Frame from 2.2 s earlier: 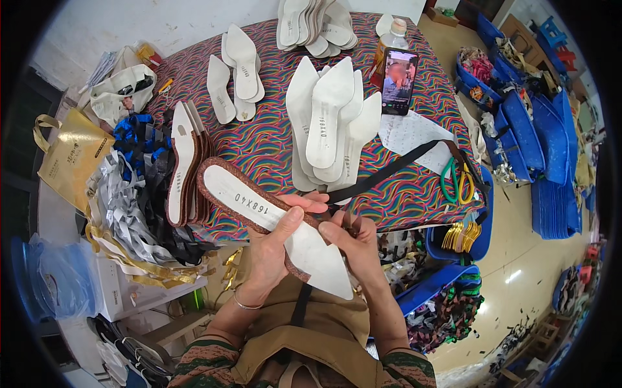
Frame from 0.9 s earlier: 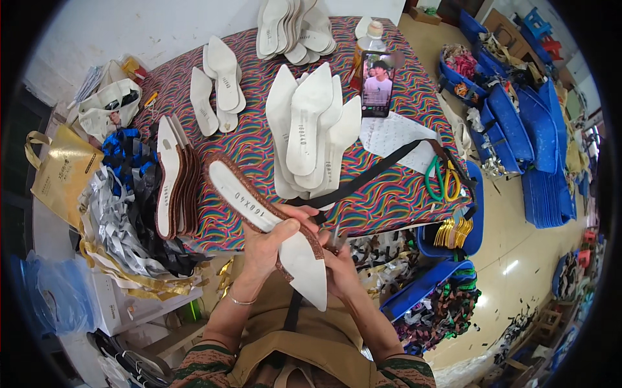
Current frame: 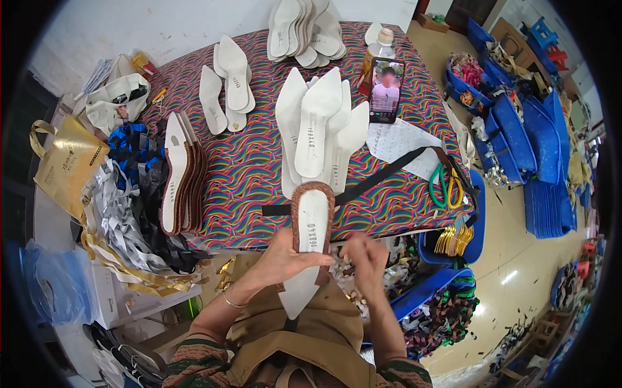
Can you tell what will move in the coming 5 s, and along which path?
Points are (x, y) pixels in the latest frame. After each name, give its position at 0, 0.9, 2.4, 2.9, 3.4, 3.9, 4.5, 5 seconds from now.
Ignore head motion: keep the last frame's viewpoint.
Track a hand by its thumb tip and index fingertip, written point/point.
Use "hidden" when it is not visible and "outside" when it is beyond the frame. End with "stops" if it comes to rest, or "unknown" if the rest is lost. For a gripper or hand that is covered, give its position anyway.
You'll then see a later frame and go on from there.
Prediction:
white insole with brown edge trim: (310, 247) (312, 257) (275, 272) (234, 155) stops
white pointed insole stamped 168X40: (315, 121) (315, 121) (315, 121) (315, 121) (319, 122) (319, 124) (321, 125) (331, 122)
small metal thread snips: hidden (348, 243) (356, 224) (374, 191) (361, 148) (348, 115) (349, 115) (322, 150)
left hand: (331, 260)/(326, 247) (330, 269)/(327, 252) (287, 262)/(296, 239) (232, 160)/(219, 145) (329, 99)/(313, 79) (333, 95)/(313, 86) (339, 85)/(317, 77) (349, 86)/(339, 78)
right hand: (349, 243)/(345, 254) (322, 245)/(324, 230) (337, 221)/(332, 239) (355, 184)/(350, 187) (351, 114)/(349, 103) (347, 116)/(348, 100) (346, 112)/(348, 97) (344, 113)/(343, 106)

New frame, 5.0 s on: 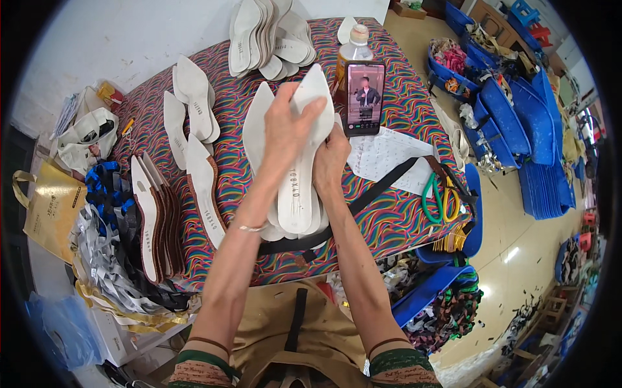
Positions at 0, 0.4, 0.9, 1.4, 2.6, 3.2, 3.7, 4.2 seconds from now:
white pointed insole stamped 168X40: (302, 150) (184, 227) (199, 285) (212, 291) (263, 294) (267, 303) (259, 308) (248, 308)
long black and brown trim strip: (369, 195) (369, 195) (351, 209) (361, 204) (371, 225) (380, 220) (371, 231) (370, 249)
small metal thread snips: (298, 177) (276, 216) (251, 261) (265, 267) (337, 275) (353, 268) (328, 306) hidden
left hand: (321, 101)/(308, 92) (169, 184)/(175, 173) (189, 258)/(201, 255) (198, 262)/(208, 256) (274, 277)/(274, 263) (279, 286)/(280, 273) (272, 286)/(278, 275) (261, 285)/(267, 257)
right hand: (319, 130)/(318, 120) (324, 130)/(321, 117) (268, 256)/(261, 245) (277, 264)/(269, 252) (310, 273)/(307, 256) (316, 280)/(310, 268) (302, 297)/(301, 277) (310, 303)/(302, 297)

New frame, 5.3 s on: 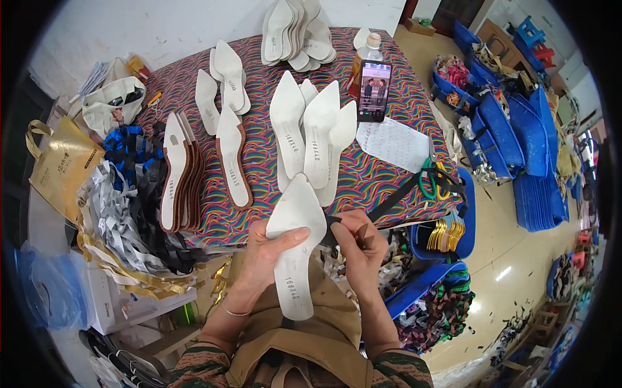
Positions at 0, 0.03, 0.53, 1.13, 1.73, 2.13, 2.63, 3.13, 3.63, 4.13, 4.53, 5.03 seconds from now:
white pointed insole stamped 168X40: (294, 244) (293, 243) (290, 240) (297, 250) (293, 234) (304, 235) (296, 220) (305, 218) (318, 234) (280, 204) (260, 198) (252, 209)
long black and brown trim strip: (389, 204) (388, 204) (389, 201) (388, 204) (367, 212) (368, 212) (373, 206) (347, 238) (344, 236) (315, 223) (313, 251) (318, 249)
small metal thread snips: (361, 233) (362, 231) (353, 235) (358, 226) hidden hidden hidden (374, 248) (376, 235) (355, 270) (340, 293) hidden
left hand: (302, 230)/(307, 224) (301, 229)/(307, 223) (300, 227)/(302, 215) (311, 236)/(313, 225) (307, 214)/(316, 206) (317, 223)/(321, 206) (298, 221)/(312, 211) (309, 222)/(323, 236) (332, 256)/(339, 246) (306, 223)/(312, 217) (277, 196)/(287, 194) (253, 195)/(271, 208)
right hand: (335, 234)/(335, 224) (335, 234)/(335, 224) (333, 222)/(330, 210) (327, 227)/(334, 231) (317, 247)/(313, 248) (319, 255)/(316, 257) (310, 237)/(311, 224) (338, 254)/(338, 239) (343, 235)/(343, 232) (316, 265)/(318, 240) (342, 286)/(330, 263) (317, 268)/(318, 256)

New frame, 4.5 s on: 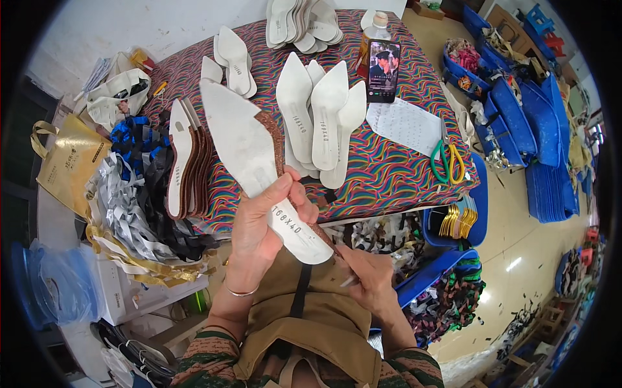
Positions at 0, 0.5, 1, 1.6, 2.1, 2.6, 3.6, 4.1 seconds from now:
white pointed insole stamped 168X40: (264, 179) (256, 191) (291, 194) (260, 220) (280, 246) (322, 247) (315, 233) (286, 194)
long black and brown trim strip: (321, 235) (326, 232) (343, 215) (333, 254) (363, 241) (345, 236) (359, 250) (352, 239)
small metal thread snips: (350, 279) hidden hidden hidden (427, 220) (375, 241) (370, 248) (387, 238)
left hand: (282, 177)/(293, 174) (257, 177)/(276, 189) (317, 281)/(320, 257) (282, 245)/(294, 230) (313, 259)/(315, 246) (341, 217)/(352, 200) (342, 237)/(354, 216) (318, 185)/(325, 191)
right hand: (352, 272)/(339, 247) (326, 253)/(327, 240) (361, 237)/(360, 228) (362, 242)/(343, 223) (394, 234)/(397, 224) (346, 232)/(349, 232) (337, 240)/(344, 230) (359, 242)/(367, 237)

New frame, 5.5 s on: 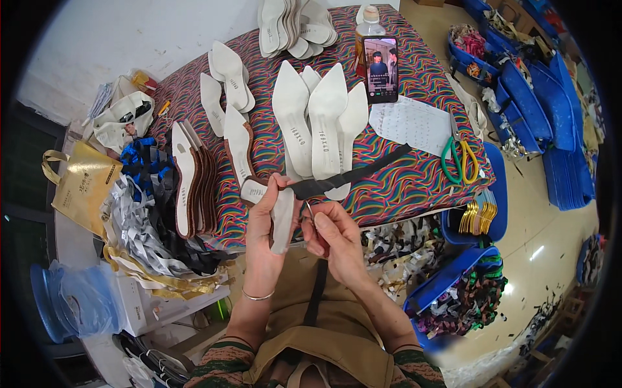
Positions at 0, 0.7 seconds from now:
white pointed insole stamped 168X40: (276, 206) (280, 226)
small metal thread snips: (310, 215) (354, 194)
left hand: (268, 180)/(277, 182) (283, 202)/(293, 196)
right hand: (320, 215)/(310, 213) (348, 194)/(337, 213)

